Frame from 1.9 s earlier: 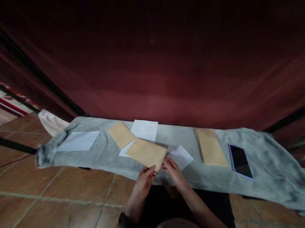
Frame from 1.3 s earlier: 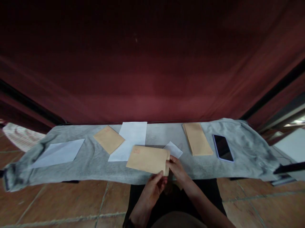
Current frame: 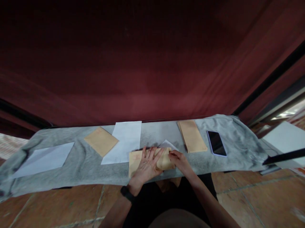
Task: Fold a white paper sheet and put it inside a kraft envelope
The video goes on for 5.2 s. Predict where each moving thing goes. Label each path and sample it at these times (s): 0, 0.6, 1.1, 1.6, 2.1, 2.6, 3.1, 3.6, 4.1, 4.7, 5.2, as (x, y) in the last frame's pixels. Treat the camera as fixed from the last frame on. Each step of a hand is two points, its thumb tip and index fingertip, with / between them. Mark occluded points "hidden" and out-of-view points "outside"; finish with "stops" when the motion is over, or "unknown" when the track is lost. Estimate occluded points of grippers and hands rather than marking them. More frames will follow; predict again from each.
kraft envelope: (151, 162) (151, 162) (158, 160) (155, 162) (138, 164) (138, 164) (138, 164) (146, 161) (149, 160) (151, 159) (154, 156)
small folded white paper: (168, 145) (168, 145) (168, 145) (168, 145) (166, 154) (171, 140) (168, 151) (167, 153) (167, 150) hidden hidden
left hand: (162, 172)/(163, 149) (162, 174)/(162, 152) (156, 172)/(158, 150) (157, 173)/(160, 151) (141, 173)/(138, 153) (142, 174)/(138, 153) (143, 174)/(139, 153) (151, 173)/(148, 150) (153, 171)/(151, 149) (155, 171)/(154, 148) (153, 168)/(149, 150)
right hand: (170, 155)/(168, 156) (166, 154)/(163, 154) (171, 159)/(169, 159) (169, 159)/(166, 160) (170, 151)/(173, 145) (180, 142)/(180, 143) (178, 151)/(179, 155) (168, 156)/(168, 160) (166, 156)/(164, 157) (165, 155)/(165, 156) (167, 152)/(166, 155)

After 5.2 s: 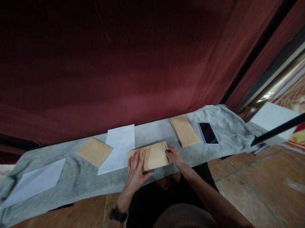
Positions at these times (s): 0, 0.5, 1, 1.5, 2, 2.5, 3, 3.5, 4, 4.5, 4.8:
kraft envelope: (149, 158) (147, 153) (154, 145) (153, 147) (153, 147) (152, 147) (152, 146) (152, 146) (161, 139) (160, 144) (160, 143)
left hand: (150, 169)/(143, 153) (155, 162)/(152, 161) (152, 153)/(151, 148) (156, 142)/(155, 134) (161, 147)/(160, 139) (158, 166)/(160, 157) (152, 162)/(152, 155) (151, 158)/(142, 149) (157, 151)/(156, 147) (157, 159)/(154, 153) (159, 153)/(158, 147)

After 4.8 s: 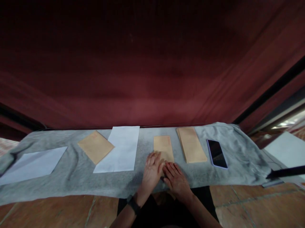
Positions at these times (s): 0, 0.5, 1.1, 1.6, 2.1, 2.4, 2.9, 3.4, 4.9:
left hand: (161, 164)/(161, 156) (169, 146)/(170, 138) (171, 160)/(172, 149) (171, 174)/(174, 163) (172, 191)/(176, 175) (173, 193)/(176, 175) (174, 197)/(174, 179) (163, 181)/(168, 172) (167, 171)/(171, 164)
right hand: (165, 179)/(162, 168) (168, 179)/(161, 170) (170, 179)/(164, 175) (172, 167)/(167, 163) (160, 151)/(158, 143) (161, 153)/(160, 144) (167, 174)/(165, 162) (174, 180)/(171, 169) (175, 169)/(172, 160)

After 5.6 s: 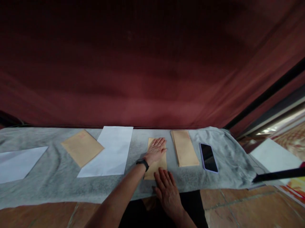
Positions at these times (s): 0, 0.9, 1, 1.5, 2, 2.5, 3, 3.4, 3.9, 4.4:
kraft envelope: (156, 158) (157, 158) (157, 158) (157, 159) (157, 159) (157, 158) (157, 155) (157, 157) (167, 147) (188, 147)
left hand: (166, 150)/(166, 142) (161, 179)/(164, 166) (160, 187)/(163, 170) (151, 196)/(154, 175) (152, 192)/(155, 176) (166, 156)/(165, 147) (159, 170)/(161, 159) (149, 175)/(148, 163) (166, 170)/(162, 158) (150, 175)/(152, 171)
right hand: (156, 188)/(155, 174) (157, 187)/(158, 174) (157, 187)/(158, 174) (164, 189)/(165, 173) (157, 193)/(158, 177) (157, 192)/(156, 178) (158, 191)/(156, 178) (155, 187)/(155, 175) (177, 170)/(172, 167) (189, 162)/(189, 166)

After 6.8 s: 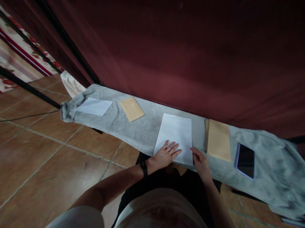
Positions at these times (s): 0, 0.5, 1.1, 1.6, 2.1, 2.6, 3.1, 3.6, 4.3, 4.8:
white paper sheet: (175, 139) (175, 137) (179, 132) (179, 128) (178, 129) (177, 129) (177, 130) (177, 129) (176, 129) (179, 128)
left hand: (173, 159)/(182, 152) (177, 158)/(180, 150) (168, 145)/(172, 132) (166, 131)/(164, 121) (167, 131)/(170, 123) (172, 131)/(174, 123) (166, 128)/(165, 120) (175, 131)/(177, 124) (166, 127)/(164, 120) (169, 128)/(166, 121)
right hand: (194, 154)/(190, 150) (193, 158)/(187, 150) (193, 146)/(190, 146) (196, 135)/(193, 137) (187, 134)/(186, 130) (177, 132)/(180, 125) (187, 133)/(191, 127) (178, 129)/(178, 123) (182, 131)/(187, 124) (174, 141)/(177, 131)

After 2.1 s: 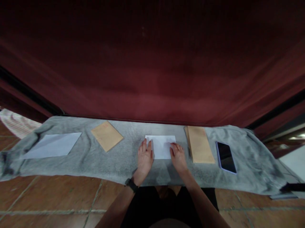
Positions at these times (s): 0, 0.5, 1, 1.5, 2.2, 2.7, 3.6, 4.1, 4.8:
left hand: (152, 151)/(152, 141) (157, 149)/(156, 140) (150, 148)/(147, 139) (159, 149)/(160, 140) (149, 146)/(146, 139) (152, 148)/(148, 140) (149, 151)/(145, 137) (161, 155)/(162, 145) (158, 157)/(156, 146)
right hand: (171, 148)/(169, 144) (162, 148)/(163, 140) (171, 147)/(174, 139) (161, 145)/(161, 139) (166, 145)/(169, 137) (160, 160)/(161, 148) (173, 160)/(166, 163) (162, 151)/(159, 144) (167, 149)/(169, 140)

